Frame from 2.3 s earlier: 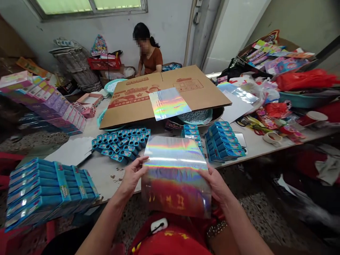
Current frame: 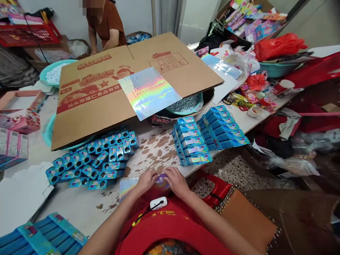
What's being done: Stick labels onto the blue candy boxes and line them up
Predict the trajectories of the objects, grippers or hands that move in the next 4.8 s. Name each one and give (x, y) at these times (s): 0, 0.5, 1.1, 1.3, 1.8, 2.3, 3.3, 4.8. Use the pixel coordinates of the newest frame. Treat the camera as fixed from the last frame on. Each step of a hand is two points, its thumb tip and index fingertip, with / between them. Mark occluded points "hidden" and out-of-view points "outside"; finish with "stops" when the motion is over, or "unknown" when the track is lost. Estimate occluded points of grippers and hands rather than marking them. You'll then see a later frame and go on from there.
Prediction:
holographic label sheet: (143, 190) (140, 190) (142, 189) (142, 186) (153, 185) (153, 185) (143, 195) (154, 179)
small holographic label: hidden hidden (165, 177) (167, 179) (187, 138) (185, 126) stops
left hand: (157, 176)/(157, 178) (163, 176)/(162, 179) (161, 175)/(162, 178) (163, 172)/(163, 174) (185, 140)/(184, 140) (181, 128)/(179, 124) (156, 177)/(155, 181) (180, 121)/(179, 117)
right hand: (166, 177)/(163, 170) (168, 181)/(164, 172) (169, 183)/(169, 183) (173, 185)/(174, 187) (191, 138)/(192, 140) (189, 126)/(192, 125) (166, 181)/(162, 173) (187, 118)/(188, 120)

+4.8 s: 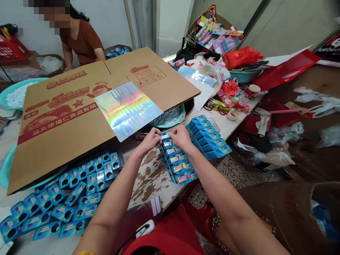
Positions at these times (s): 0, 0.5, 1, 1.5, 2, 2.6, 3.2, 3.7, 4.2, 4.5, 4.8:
holographic label sheet: (137, 216) (137, 216) (137, 216) (137, 216) (137, 216) (128, 225) (132, 216) (162, 206) (162, 206) (162, 206) (138, 219)
small stack of blue candy boxes: (177, 157) (177, 157) (178, 155) (175, 166) (142, 172) stops
large stack of blue candy boxes: (208, 137) (208, 137) (208, 137) (208, 137) (208, 137) (208, 137) (208, 137) (208, 137) (183, 158) (180, 155) (180, 155)
small holographic label: (170, 143) (170, 143) (170, 143) (168, 149) (138, 161) stops
small holographic label: (166, 135) (166, 135) (169, 135) (165, 140) (136, 153) stops
right hand: (170, 134)/(172, 136) (170, 133)/(172, 135) (174, 134)/(177, 126) (179, 155)/(171, 149) (141, 167)/(144, 155) (153, 210)/(148, 201) (186, 193)/(186, 187) (239, 134)/(218, 134) (196, 161)/(189, 150) (203, 166)/(198, 158) (161, 213)/(157, 207)

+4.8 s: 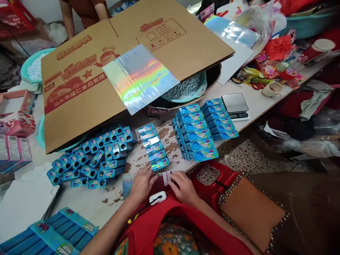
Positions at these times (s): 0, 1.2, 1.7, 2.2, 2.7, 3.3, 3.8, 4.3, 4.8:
holographic label sheet: (149, 186) (147, 190) (147, 190) (147, 190) (140, 194) (148, 186) (148, 186) (148, 186) (141, 194)
small holographic label: hidden (185, 174) (201, 153) stops
small holographic label: hidden hidden hidden hidden hidden (167, 179) (196, 143) stops
left hand: (155, 178)/(155, 176) (183, 175)/(182, 179) (197, 155)/(193, 153) (158, 167)/(154, 173) (149, 177)/(148, 182) (162, 181)/(162, 173) (191, 144)/(190, 143) (174, 149)/(173, 148) (145, 179)/(145, 184)
right hand: (170, 184)/(167, 178) (190, 174)/(192, 179) (208, 151)/(210, 152) (214, 170)/(219, 166) (160, 185)/(152, 179) (170, 182)/(172, 185) (204, 140)/(205, 143) (219, 143)/(224, 136) (152, 186)/(146, 178)

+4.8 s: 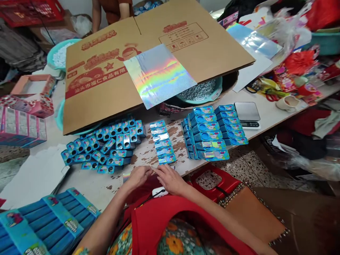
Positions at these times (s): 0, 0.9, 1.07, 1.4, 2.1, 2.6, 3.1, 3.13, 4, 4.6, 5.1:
holographic label sheet: (147, 184) (143, 187) (144, 184) (152, 182) (152, 182) (152, 182) (141, 188) (142, 188) (141, 188) (155, 179) (155, 179)
small holographic label: hidden (152, 175) (152, 176) (178, 163) (206, 132) stops
small holographic label: hidden hidden hidden hidden hidden hidden hidden hidden (147, 175) (193, 145) (204, 124)
left hand: (152, 171)/(151, 176) (146, 173)/(145, 178) (148, 171)/(148, 169) (175, 165)/(174, 171) (200, 137)/(198, 135) (147, 173)/(146, 172) (144, 171)/(142, 177) (144, 171)/(142, 176) (142, 171)/(139, 176) (192, 148)/(192, 148) (200, 127)/(198, 124)
right hand: (159, 178)/(153, 170) (156, 185)/(157, 181) (158, 182)/(158, 182) (185, 162)/(187, 165) (213, 132)/(220, 128) (171, 171)/(166, 167) (153, 182)/(146, 173) (153, 183)/(146, 174) (153, 185)/(152, 182) (202, 144)/(202, 146) (210, 123)/(214, 121)

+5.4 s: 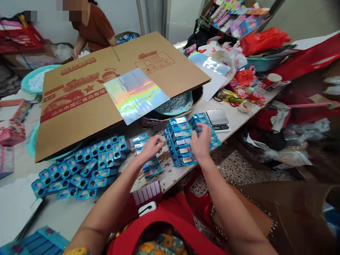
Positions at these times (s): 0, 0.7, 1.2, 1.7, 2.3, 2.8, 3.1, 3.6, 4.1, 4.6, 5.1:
holographic label sheet: (140, 196) (125, 209) (126, 206) (138, 196) (138, 196) (138, 196) (138, 196) (138, 196) (138, 196) (126, 206) (131, 201)
small holographic label: hidden hidden (128, 194) (163, 150) (178, 128) (177, 126) (178, 126) (178, 126) (176, 129) stops
small holographic label: hidden hidden hidden hidden hidden hidden hidden hidden hidden (123, 193) (131, 180)
left hand: (162, 144)/(162, 144) (123, 194)/(119, 199) (124, 191)/(119, 197) (163, 152)/(163, 156) (178, 127)/(174, 127) (173, 129)/(172, 124) (175, 128)/(171, 129) (173, 146)/(175, 130) (117, 202)/(118, 201) (116, 196)/(117, 199) (126, 186)/(130, 181)
right hand: (194, 132)/(196, 126) (134, 200)/(124, 192) (130, 203)/(129, 203) (166, 147)/(167, 148) (182, 122)/(182, 124) (182, 123)/(184, 125) (183, 122)/(186, 122) (184, 124)/(184, 123) (137, 178)/(134, 176) (131, 202)/(123, 199) (130, 181)/(132, 182)

